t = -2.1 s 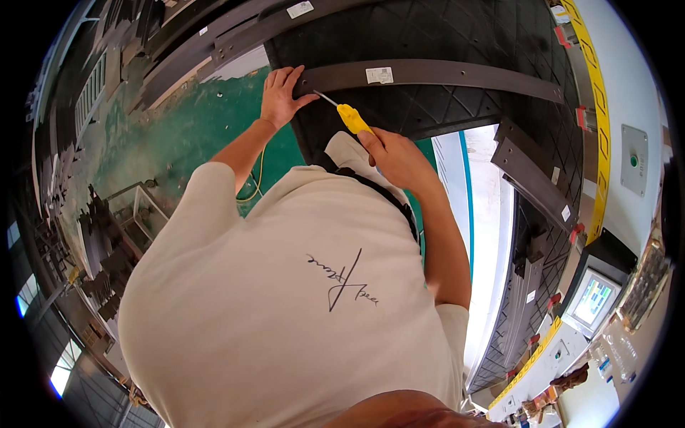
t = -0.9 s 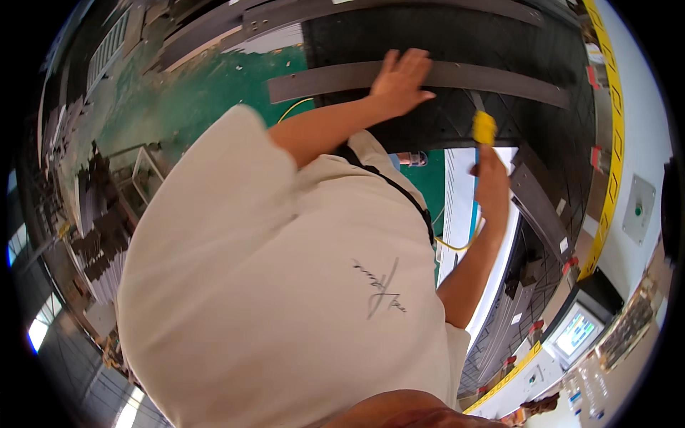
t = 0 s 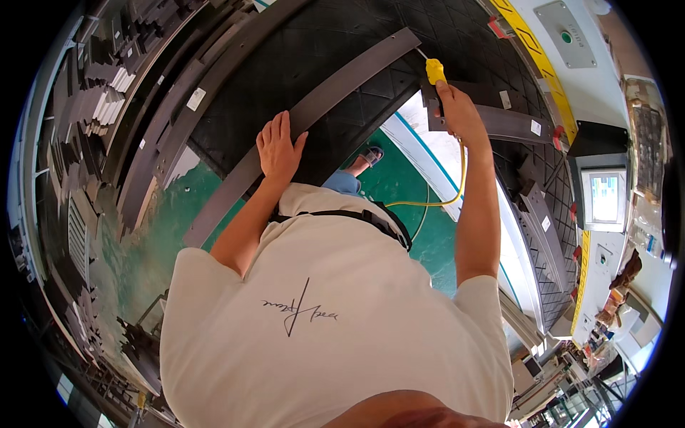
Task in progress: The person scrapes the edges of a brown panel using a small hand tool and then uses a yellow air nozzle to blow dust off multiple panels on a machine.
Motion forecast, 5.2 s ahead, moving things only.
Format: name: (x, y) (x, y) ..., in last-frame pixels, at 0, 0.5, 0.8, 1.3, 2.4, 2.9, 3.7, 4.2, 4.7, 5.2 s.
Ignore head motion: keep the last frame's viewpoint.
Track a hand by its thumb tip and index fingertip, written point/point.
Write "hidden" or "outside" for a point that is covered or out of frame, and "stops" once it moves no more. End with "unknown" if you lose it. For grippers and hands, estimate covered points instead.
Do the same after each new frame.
long brown panel with white label: (300, 118) (310, 109) (322, 100) (319, 102) (314, 112) (318, 113) (319, 110) stops
yellow air blow gun: (436, 74) (384, 96) (298, 118) (272, 107) (251, 124) stops
small metal scraper blade: hidden hidden hidden hidden (374, 52) (398, 36) (394, 24) (399, 25) (416, 51) (408, 50)
left hand: (304, 133)/(285, 112) (325, 150)/(316, 120) (333, 120)/(336, 120) (306, 116)/(303, 109) (286, 121)/(283, 131) (285, 122)/(283, 134) (284, 120)/(283, 131) (285, 120)/(282, 129) (286, 119)/(282, 125) (285, 119)/(281, 124)
right hand: (443, 80)/(439, 96) (374, 122)/(381, 119) (418, 95)/(420, 84) (600, 65)/(613, 57) (385, 53)/(387, 51) (407, 35)/(406, 33) (403, 25)/(404, 25) (408, 24)/(407, 22) (427, 48)/(425, 47) (413, 48)/(414, 46)

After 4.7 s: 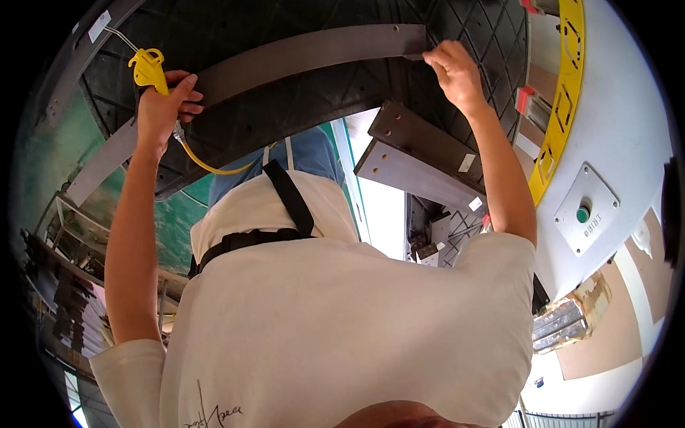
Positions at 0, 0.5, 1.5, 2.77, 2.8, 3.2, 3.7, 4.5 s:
long brown panel with white label: (244, 71) (248, 69) (196, 80) (108, 160) (109, 159) (129, 141) (212, 121) (180, 162)
yellow air blow gun: (149, 71) (149, 70) (176, 57) (88, 188) (89, 188) (89, 166) (144, 157) hidden
small metal scraper blade: (414, 57) (406, 50) (402, 40) (93, 182) (94, 183) (128, 163) (213, 182) (152, 212)
left hand: (193, 76)/(191, 76) (193, 76)/(191, 75) (202, 80)/(209, 78) (77, 186)/(101, 163) (78, 185)/(102, 162) (93, 168)/(105, 152) (149, 178)/(133, 166) (207, 156)/(231, 134)
right hand: (431, 63)/(429, 61) (414, 52)/(417, 51) (388, 42)/(398, 39) (90, 177)/(90, 175) (94, 181)/(94, 179) (133, 173)/(132, 163) (212, 180)/(215, 170) (156, 216)/(156, 205)

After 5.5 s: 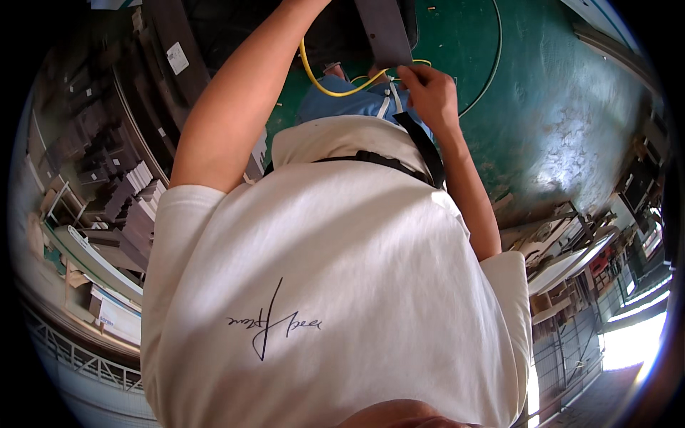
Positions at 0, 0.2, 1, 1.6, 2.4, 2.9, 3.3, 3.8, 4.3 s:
long brown panel with white label: (380, 21) (380, 20) outside hidden outside outside outside outside outside
yellow air blow gun: hidden hidden outside (383, 96) outside outside hidden outside hidden
small metal scraper blade: (394, 75) (413, 63) hidden hidden hidden hidden hidden hidden hidden
left hand: outside outside outside (406, 76)/(394, 82) (397, 42)/(350, 32) (375, 97)/(334, 87) (351, 138)/(317, 138) (318, 144)/(335, 134) (321, 138)/(318, 138)
right hand: (403, 73)/(402, 74) (412, 67)/(413, 70) (462, 56)/(462, 50) unknown

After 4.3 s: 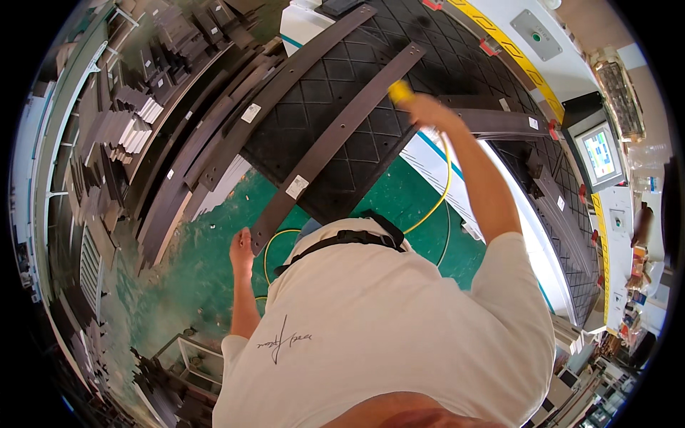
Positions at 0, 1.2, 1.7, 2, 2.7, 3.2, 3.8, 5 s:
long brown panel with white label: (334, 137) (366, 77) (365, 62) (360, 61) (362, 63) (362, 62) (361, 54) (370, 58)
yellow air blow gun: (401, 94) (406, 173) (457, 162) (494, 148) (540, 79) (537, 73) (407, 161) (452, 302)
left hand: (250, 230)/(248, 231) (331, 133)/(321, 114) (324, 117)/(317, 98) (317, 114)/(311, 96) (318, 117)/(313, 101) (317, 117)/(311, 102) (317, 113)/(307, 95) (316, 118)/(304, 102)
right hand: (400, 107)/(407, 117) (411, 197)/(395, 180) (455, 186)/(446, 165) (489, 173)/(481, 150) (523, 89)/(524, 77) (519, 77)/(522, 73) (416, 175)/(403, 183) (443, 324)/(436, 308)

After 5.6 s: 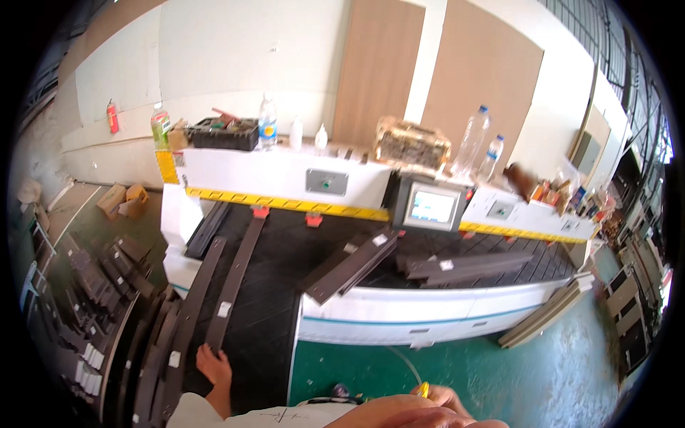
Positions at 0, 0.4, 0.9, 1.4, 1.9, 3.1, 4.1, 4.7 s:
long brown panel with white label: (232, 280) (217, 320) (225, 319) (231, 297) (230, 298) (231, 295) (232, 293) (244, 262)
yellow air blow gun: (424, 391) hidden hidden hidden (422, 363) (393, 368) (374, 380) (361, 348)
left hand: (220, 352)/(205, 343) (219, 350)/(201, 346) (235, 319)/(216, 312) (243, 309)/(228, 293) (234, 307)/(223, 295) (236, 306)/(225, 294) (237, 306)/(225, 292) (250, 269)/(236, 258)
right hand: (426, 412)/(410, 408) (443, 386)/(437, 379) (420, 361)/(416, 356) (423, 374)/(420, 370) (413, 374)/(420, 367) (381, 373)/(386, 374) (364, 385)/(371, 384) (350, 353)/(347, 352)

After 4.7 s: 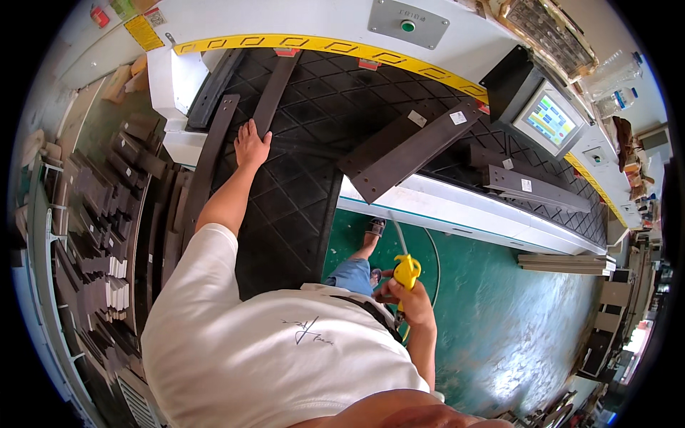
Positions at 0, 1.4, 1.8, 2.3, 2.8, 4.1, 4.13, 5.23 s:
long brown panel with white label: (260, 123) (267, 224) (174, 195) (135, 208) (241, 187) (256, 183) (255, 182) (240, 180)
yellow air blow gun: (407, 273) (389, 175) (443, 236) (437, 242) (436, 251) (426, 266) (425, 267) (424, 253)
left hand: (267, 133)/(249, 120) (272, 243)/(251, 226) (182, 231)/(168, 211) (115, 218)/(125, 212) (231, 199)/(246, 192) (262, 205)/(243, 191) (260, 205)/(241, 191) (245, 202)/(226, 186)
right hand: (392, 279)/(387, 273) (380, 203)/(373, 189) (432, 256)/(427, 238) (428, 261)/(423, 244) (424, 268)/(421, 251) (412, 286)/(412, 267) (412, 286)/(412, 267) (411, 275)/(410, 255)

